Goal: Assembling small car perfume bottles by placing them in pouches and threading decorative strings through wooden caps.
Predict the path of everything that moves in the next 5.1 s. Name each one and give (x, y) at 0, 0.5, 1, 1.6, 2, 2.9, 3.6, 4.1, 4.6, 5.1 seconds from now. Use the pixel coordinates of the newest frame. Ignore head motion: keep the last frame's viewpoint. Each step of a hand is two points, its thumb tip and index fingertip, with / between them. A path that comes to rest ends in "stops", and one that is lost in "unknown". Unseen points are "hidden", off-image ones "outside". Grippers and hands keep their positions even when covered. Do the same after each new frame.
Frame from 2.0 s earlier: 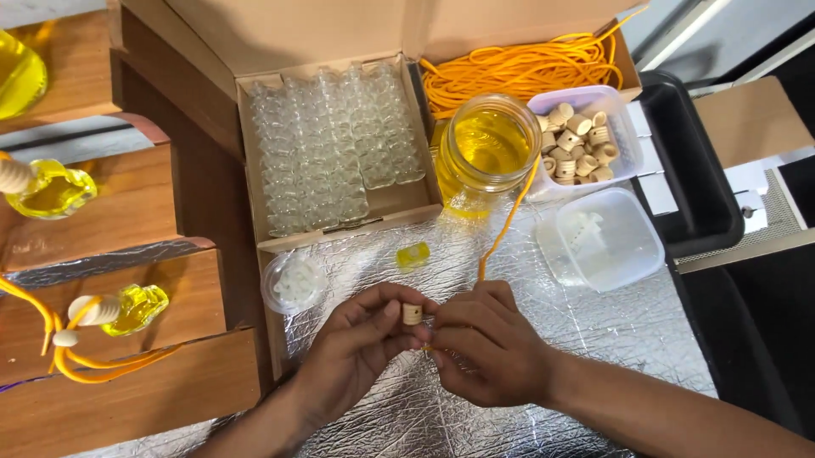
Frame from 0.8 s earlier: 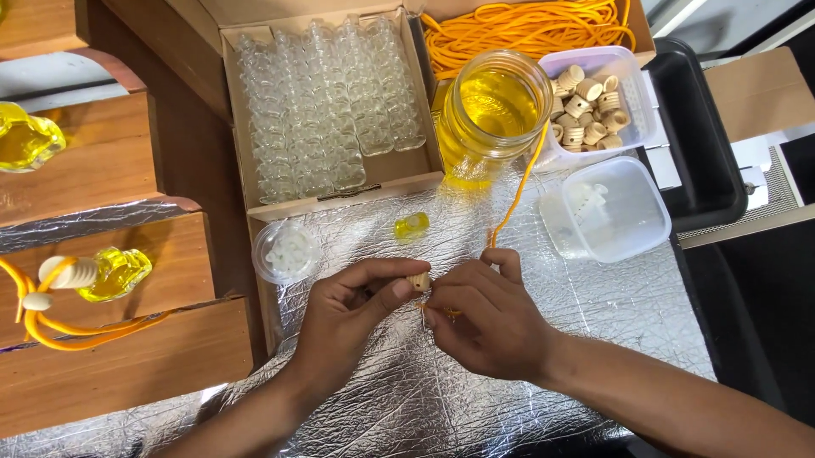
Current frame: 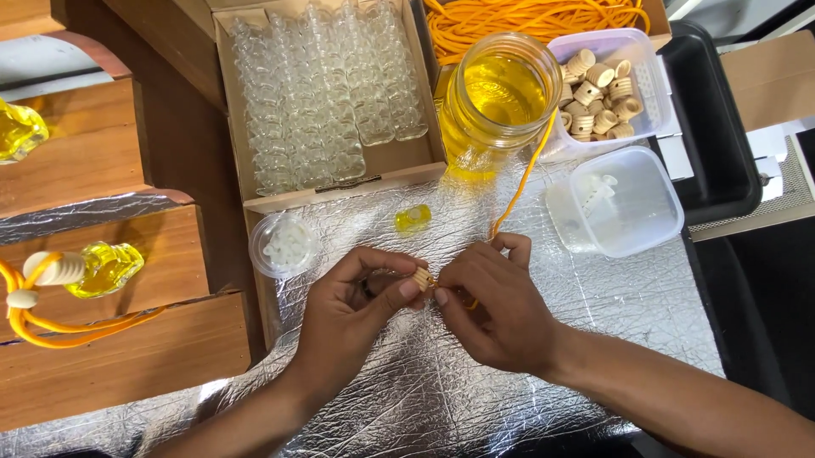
small wooden bottle cap: (422, 279) (419, 288) (426, 293) (429, 294) (429, 296) (429, 296) (429, 297) (423, 274) (424, 273) (421, 280)
left hand: (415, 286)/(415, 271) (428, 307)/(423, 277) (430, 315)/(423, 279) (432, 316)/(427, 289) (434, 316)/(428, 292) (434, 316)/(427, 291) (433, 317)/(428, 290) (416, 295)/(406, 270) (407, 285)/(411, 270) (406, 283)/(408, 279)
right hand: (440, 292)/(441, 304) (431, 291)/(431, 295) (434, 287)/(425, 281) (436, 282)/(429, 279) (433, 285)/(427, 280) (435, 280)/(428, 281) (434, 284)/(425, 284) (442, 282)/(437, 276) (442, 279)/(441, 271) (428, 312)/(439, 269)

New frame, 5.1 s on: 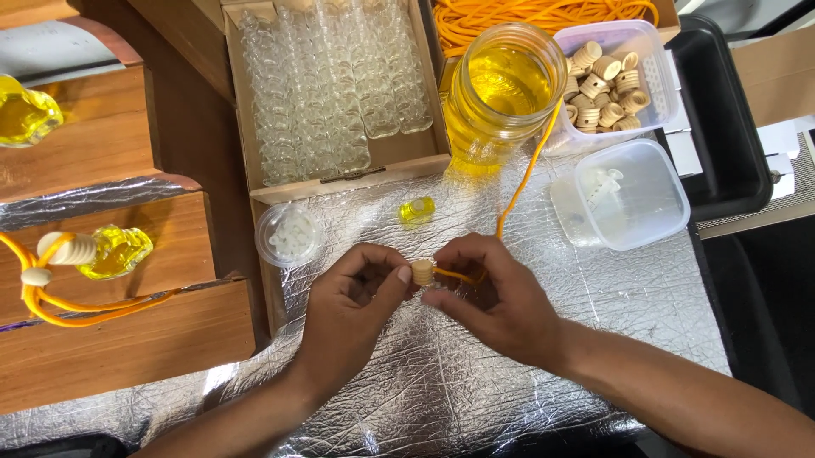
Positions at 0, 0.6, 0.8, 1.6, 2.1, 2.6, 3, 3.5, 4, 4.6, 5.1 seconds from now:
small wooden bottle cap: (423, 271) (434, 273) (433, 273) (440, 264) (450, 256) (443, 266) (434, 276) (440, 316) (471, 224) (436, 256) (432, 266)
orange string: (500, 226) (493, 222) (493, 222) (499, 219) (509, 219) (502, 223) (519, 254) (506, 239) (470, 319) (471, 330) (471, 337)
left hand: (408, 274)/(410, 270) (399, 281)/(405, 282) (399, 272)/(407, 272) (419, 289)/(427, 262) (420, 306)/(436, 254) (416, 289)/(428, 270) (414, 290)/(421, 284) (366, 310)/(464, 275) (368, 433)/(466, 427) (399, 280)/(408, 257) (417, 287)/(423, 270)
right hand: (430, 303)/(441, 261) (440, 285)/(434, 262) (439, 287)/(435, 262) (443, 275)/(441, 256) (450, 270)/(453, 251) (443, 279)/(444, 263) (435, 295)/(434, 270) (439, 329)/(447, 301) (470, 238)/(480, 215) (438, 261)/(435, 240) (436, 282)/(437, 254)

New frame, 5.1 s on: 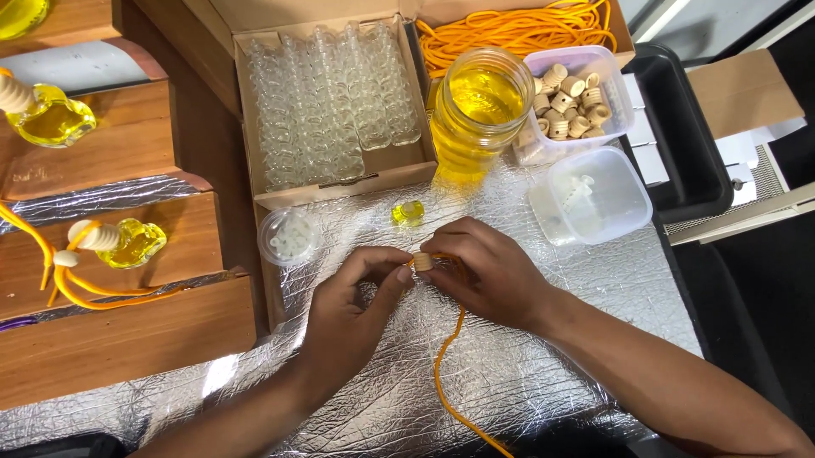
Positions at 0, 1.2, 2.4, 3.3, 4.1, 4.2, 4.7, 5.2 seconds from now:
small wooden bottle cap: (422, 261) (427, 250) (437, 239) (431, 251) (435, 235) (435, 235) (429, 257) (432, 246)
orange string: (458, 324) (460, 322) (463, 304) (460, 310) (458, 292) (458, 293) (454, 307) (463, 256)
left hand: (408, 277)/(413, 264) (405, 288)/(417, 248) (414, 299)/(426, 238) (410, 281)/(416, 247) (406, 297)/(421, 232) (405, 300)/(421, 232) (409, 279)/(417, 250) (411, 280)/(419, 242)
right hand: (426, 277)/(426, 250) (428, 261)/(430, 237) (436, 248)/(439, 226) (430, 257)/(426, 238) (439, 239)/(437, 220) (441, 238)/(437, 220) (430, 264)/(427, 248) (431, 253)/(430, 235)

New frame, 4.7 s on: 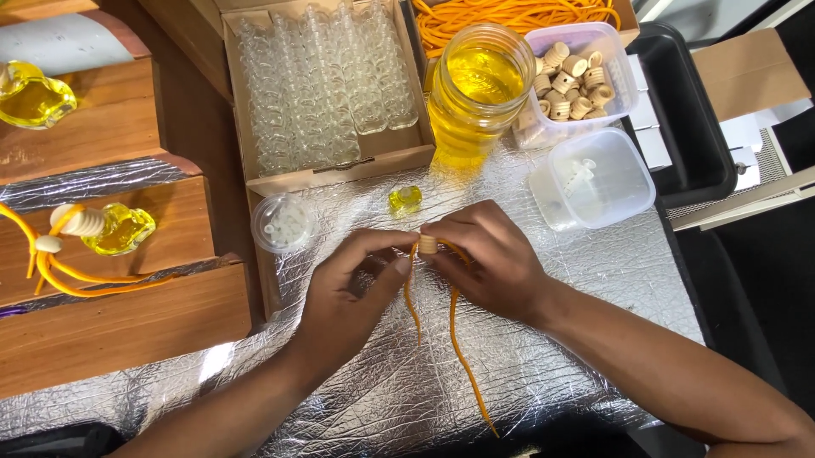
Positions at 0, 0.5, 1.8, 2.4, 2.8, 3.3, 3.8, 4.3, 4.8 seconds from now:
small wooden bottle cap: (428, 243) (431, 232) (431, 231) (428, 233) (414, 258) (403, 255) (393, 251) (409, 269) (417, 276)
orange string: (453, 294) (462, 242) (452, 233) (450, 235) (464, 311) (467, 315) (414, 261) (434, 311) (429, 312)
left hand: (407, 265)/(415, 236) (409, 267)/(417, 228) (395, 266)/(415, 227) (409, 271)/(417, 229) (407, 268)/(409, 233) (405, 259)/(403, 245) (397, 255)/(399, 238) (410, 273)/(402, 263) (412, 278)/(406, 247)
right hand: (428, 251)/(425, 235) (430, 239)/(428, 221) (432, 235)/(428, 219) (430, 239)/(425, 223) (419, 263)/(417, 249) (408, 267)/(409, 258) (422, 293)/(414, 295) (407, 275)/(413, 266) (409, 285)/(404, 263)

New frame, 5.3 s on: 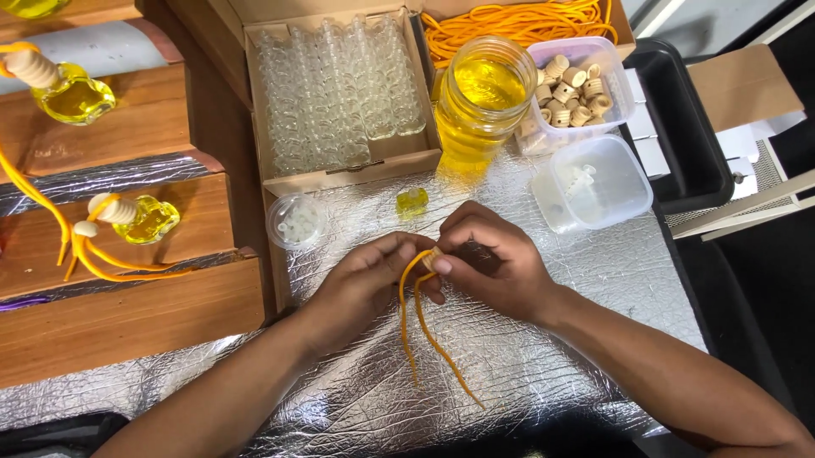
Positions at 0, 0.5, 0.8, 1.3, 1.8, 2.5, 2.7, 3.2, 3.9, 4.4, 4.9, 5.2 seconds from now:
small wooden bottle cap: (430, 258) (434, 247) (437, 231) (455, 216) (470, 188) (468, 197) (470, 197) (453, 220) (439, 243) (441, 243) (434, 267) (442, 276)
orange string: (418, 258) (424, 247) (429, 236) (446, 224) (460, 198) (459, 210) (460, 208) (432, 221) (428, 249) (430, 249) (418, 269) (426, 281)
left hand: (410, 245)/(446, 247) (420, 266)/(441, 245) (432, 278)/(452, 262) (432, 274)/(454, 275) (456, 311)/(467, 315) (471, 349)/(466, 355) (472, 351)/(466, 355) (408, 259)/(415, 228) (424, 266)/(427, 238) (422, 268)/(429, 237) (402, 250)/(414, 244) (419, 267)/(467, 256)
right hand: (435, 261)/(438, 257) (438, 245)/(444, 246) (444, 231)/(435, 221) (460, 208)/(451, 195) (480, 183)/(464, 176) (474, 186)/(459, 184) (477, 186)/(461, 184) (460, 214)/(444, 212) (439, 241)/(426, 231) (444, 238)/(432, 230) (435, 261)/(419, 250) (454, 272)/(430, 262)

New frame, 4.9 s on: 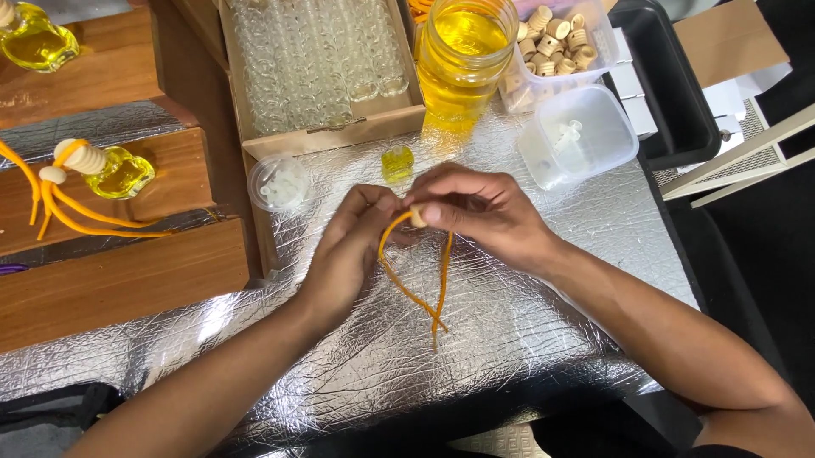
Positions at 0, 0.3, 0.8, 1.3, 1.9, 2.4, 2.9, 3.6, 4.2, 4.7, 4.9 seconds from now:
small wooden bottle cap: (419, 215) (427, 223) (440, 180) (451, 160) (460, 146) (455, 150) stops
orange string: (402, 218) (411, 230) (424, 188) (439, 170) stops
left hand: (387, 201)/(400, 197) (403, 213)/(452, 205) (418, 233)/(446, 225) (431, 254)/(457, 272) (454, 306)/(468, 320) (467, 333)/(463, 347) (470, 335)/(465, 350) (470, 341)/(469, 352) (469, 344)/(465, 359) stops
right hand: (420, 209)/(403, 198) (439, 218)/(414, 210) (450, 170)/(423, 171) (459, 145)/(440, 143) (468, 133)/(454, 130) (463, 136)/(456, 137) stops

